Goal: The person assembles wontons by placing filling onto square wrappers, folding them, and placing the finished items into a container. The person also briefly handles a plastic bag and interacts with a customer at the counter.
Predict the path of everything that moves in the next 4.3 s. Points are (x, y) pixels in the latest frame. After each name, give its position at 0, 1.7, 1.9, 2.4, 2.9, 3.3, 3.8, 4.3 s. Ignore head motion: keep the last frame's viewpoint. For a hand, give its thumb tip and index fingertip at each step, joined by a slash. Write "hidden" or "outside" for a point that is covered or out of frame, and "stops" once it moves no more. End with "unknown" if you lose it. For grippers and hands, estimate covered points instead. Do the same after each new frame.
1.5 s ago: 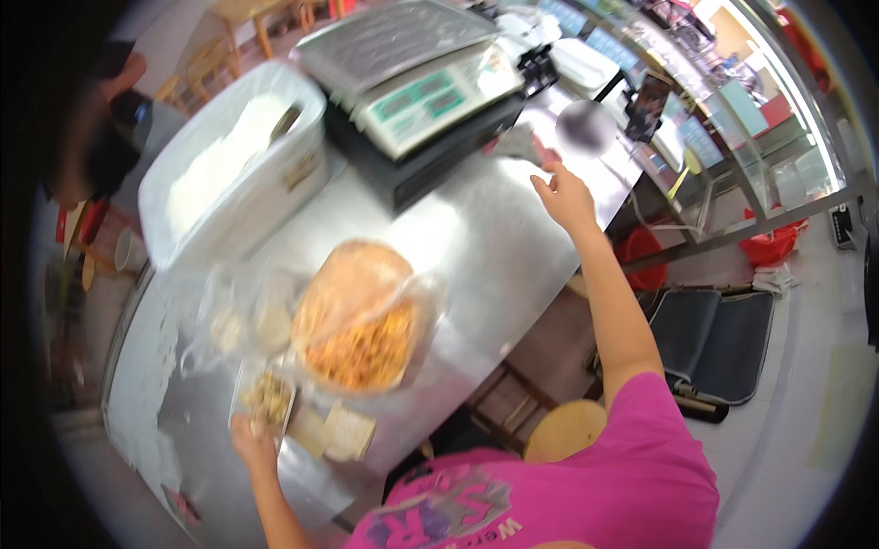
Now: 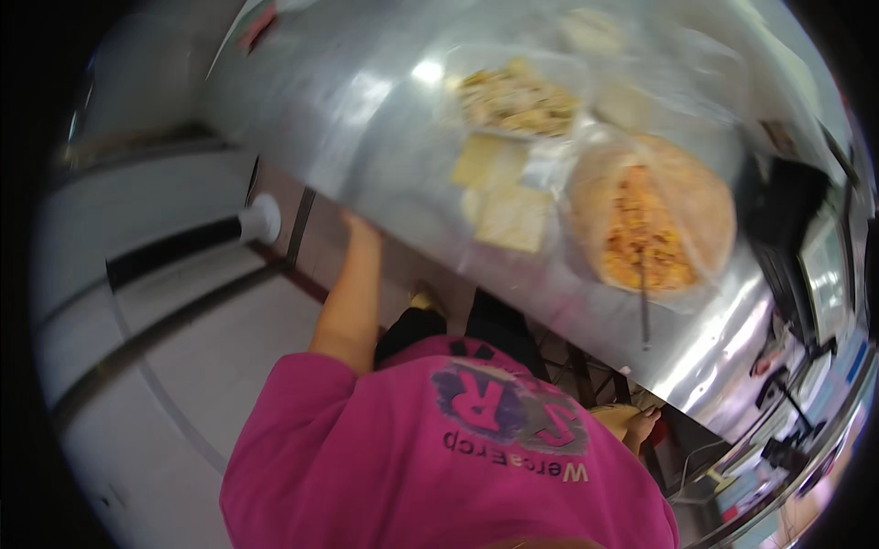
steel fridge door: hidden (279, 271) (270, 269) (244, 257) (261, 238) (310, 220) hidden hidden
white plastic bag of dumplings: hidden (389, 152) (362, 171) (218, 351) (97, 296) outside outside outside
round wooden stool: (614, 421) (572, 337) stops
left hand: (341, 190)/(361, 180) (226, 336)/(222, 330) (228, 328)/(222, 317) (240, 318)/(229, 312) (293, 304)/(278, 296) (339, 262)/(325, 252) (283, 228)/(290, 227) (214, 182)/(217, 177)
right hand: (651, 405)/(655, 406) (420, 140)/(426, 138) (400, 156)/(404, 157) (261, 284)/(259, 281) (89, 130)/(83, 130) unknown

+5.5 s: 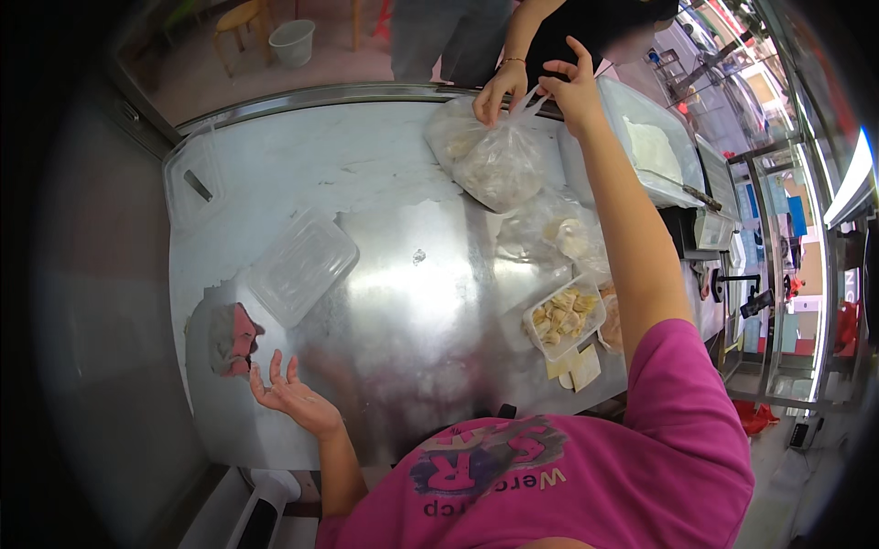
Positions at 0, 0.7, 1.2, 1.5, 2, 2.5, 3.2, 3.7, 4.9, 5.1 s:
white plastic bag of dumplings: (492, 156) (652, 155) (652, 155) (652, 155) (652, 155) (652, 155) (652, 155) (652, 155) hidden hidden
round wooden stool: (583, 378) (583, 378) (583, 378) (583, 378) (642, 396) (624, 429) hidden hidden hidden hidden
left hand: (277, 386)/(259, 365) (304, 406)/(287, 381) (462, 386)/(436, 353) (540, 404)/(515, 380) (523, 386)/(503, 374) (447, 327)/(425, 315) (456, 312)/(440, 298) (442, 320)/(424, 304) (560, 362)/(556, 349) (550, 363)/(546, 353)
right hand: (542, 82)/(567, 44) (625, 220)/(638, 174) (645, 457)/(642, 455) (628, 448)/(619, 443) (638, 420)/(628, 419) (623, 451)/(612, 452) (603, 439)/(598, 444) (619, 423)/(615, 428) (678, 392)/(673, 387) (678, 393)/(673, 389)

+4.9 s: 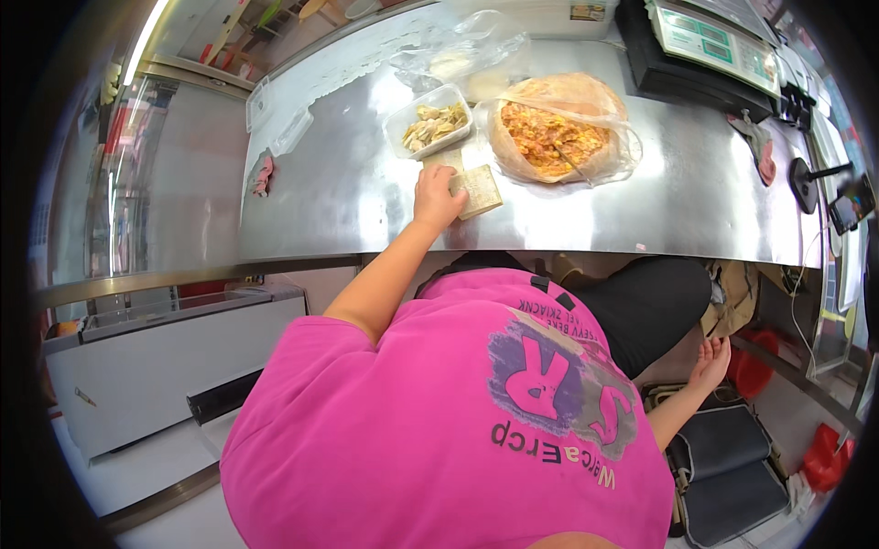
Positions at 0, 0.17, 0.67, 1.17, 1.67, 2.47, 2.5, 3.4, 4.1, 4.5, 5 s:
flat metal filling spatula: (571, 165) (571, 165) (571, 165) (571, 165) (571, 165) (571, 165) (571, 165) (572, 160) (573, 173) (562, 157) (541, 160)
square yellow wonton wrapper: (444, 162) (445, 165) (442, 162) (472, 171) (467, 190) (470, 181) (466, 181) (516, 182) (499, 183) (541, 150) (533, 145)
left hand: (463, 191)/(454, 174) (455, 193)/(451, 182) (420, 153)/(439, 148) (477, 173)/(490, 162) (452, 185)/(466, 180) (457, 171)/(476, 164) (454, 174)/(474, 166) (508, 168)/(521, 165) (487, 167)/(504, 166) (520, 131)/(541, 129) (505, 126)/(533, 120)
right hand: (727, 342)/(726, 335) (729, 346)/(726, 340) (717, 209)/(715, 201) (589, 164)/(591, 150) (632, 182)/(630, 161) (598, 159)/(599, 145) (601, 151)/(601, 137) (590, 171)/(581, 161) (582, 185)/(580, 169) (578, 185)/(575, 163) (572, 193)/(562, 177)

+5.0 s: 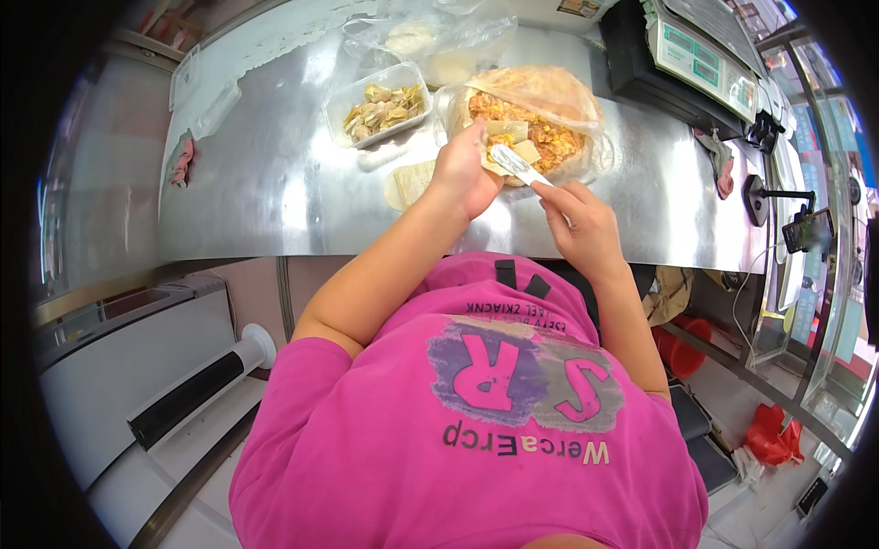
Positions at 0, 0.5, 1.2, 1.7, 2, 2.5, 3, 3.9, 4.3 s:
flat metal filling spatula: (522, 167) (532, 167) (542, 208) (526, 200) (528, 196) (578, 203) (575, 187) (476, 202) (486, 184)
square yellow wonton wrapper: (510, 147) (487, 139) (507, 154) (500, 150) (369, 114) (356, 104) hidden hidden hidden
square yellow wonton wrapper: (415, 183) (415, 183) (415, 183) (415, 183) (415, 183) (415, 183) (415, 183) (420, 191) (359, 176)
left hand: (480, 122)/(509, 116) (460, 110)/(492, 107) (538, 157)/(532, 144) (521, 150)/(524, 153) (396, 106)/(402, 117) (357, 107)/(337, 100) (443, 202)/(441, 185) (423, 186)/(426, 183) (329, 163)/(365, 143)
right hand: (551, 207)/(542, 188) (561, 203)/(556, 182) (553, 212)/(536, 196) (536, 212)/(522, 190) (557, 221)/(544, 208) (597, 227)/(587, 212) (591, 214)/(584, 201) (509, 215)/(500, 204) (514, 202)/(505, 188)

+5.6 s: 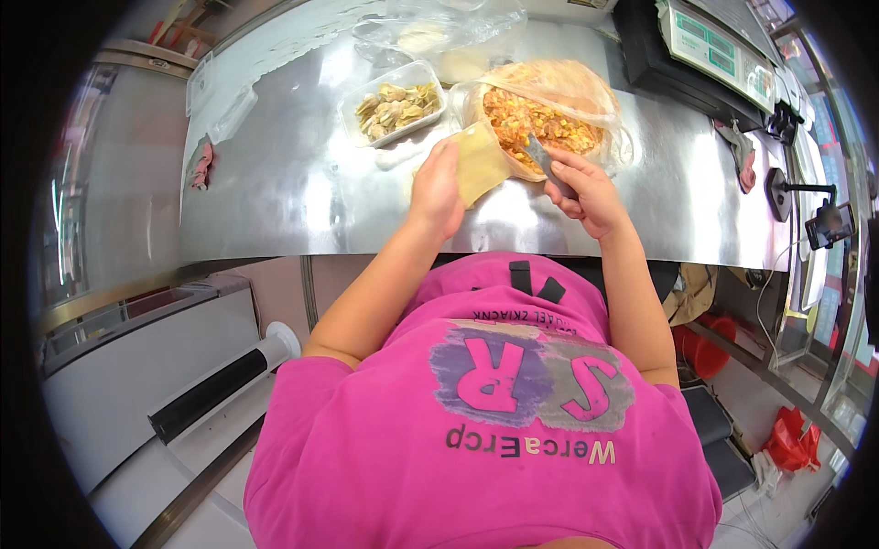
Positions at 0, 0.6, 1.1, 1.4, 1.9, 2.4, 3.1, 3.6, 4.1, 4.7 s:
flat metal filling spatula: (548, 165) (518, 162) (535, 170) (529, 163) (554, 158) (497, 167) (517, 178) (536, 210) (523, 201) (564, 185)
square yellow wonton wrapper: (478, 162) (517, 154) (471, 177) (471, 173) (444, 167) (481, 160) (483, 156) (500, 148) (416, 116) hidden
square yellow wonton wrapper: (434, 188) (434, 188) (434, 188) (434, 188) (434, 188) (434, 188) (434, 188) (434, 188) (434, 188) (451, 182)
left hand: (456, 143)/(474, 135) (487, 121)/(511, 121) (462, 155)/(471, 151) (455, 148)/(468, 143) (424, 145)/(441, 140) (457, 142)/(479, 138) (475, 142)/(500, 129) (539, 160)/(528, 140) (449, 111)/(453, 126) (459, 197)/(457, 187)
right hand: (559, 165)/(541, 154) (559, 195)/(548, 179) (551, 179)/(546, 175) (551, 175)/(536, 173) (574, 178)/(563, 168) (529, 191)/(518, 177) (544, 204)/(531, 194) (548, 209)/(528, 195) (553, 220)/(537, 214) (587, 206)/(575, 197)

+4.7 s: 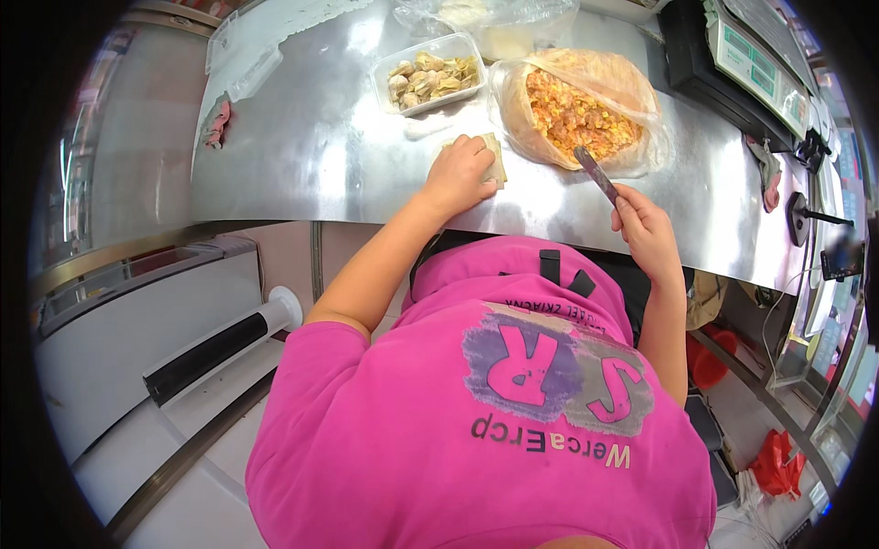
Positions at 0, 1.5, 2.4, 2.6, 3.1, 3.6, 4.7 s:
flat metal filling spatula: (599, 177) (547, 125) (581, 179) (588, 184) (539, 169) (597, 158) (566, 160)
square yellow wonton wrapper: (489, 159) (551, 113) (597, 138) (569, 116) (475, 80) hidden hidden
square yellow wonton wrapper: hidden hidden (463, 154) (463, 154) (463, 154) (463, 154) (417, 139)
left hand: (489, 176)/(488, 166) (511, 89)/(547, 85) (580, 132)/(581, 127) (597, 130)/(587, 114) (514, 87)/(514, 91) (476, 148)/(468, 129) (383, 124)/(417, 107)
right hand: (621, 201)/(608, 191) (573, 168)/(566, 148) (599, 189)/(581, 171) (605, 189)/(586, 170) (573, 189)/(555, 173) (621, 186)/(607, 172) (578, 176)/(564, 159)

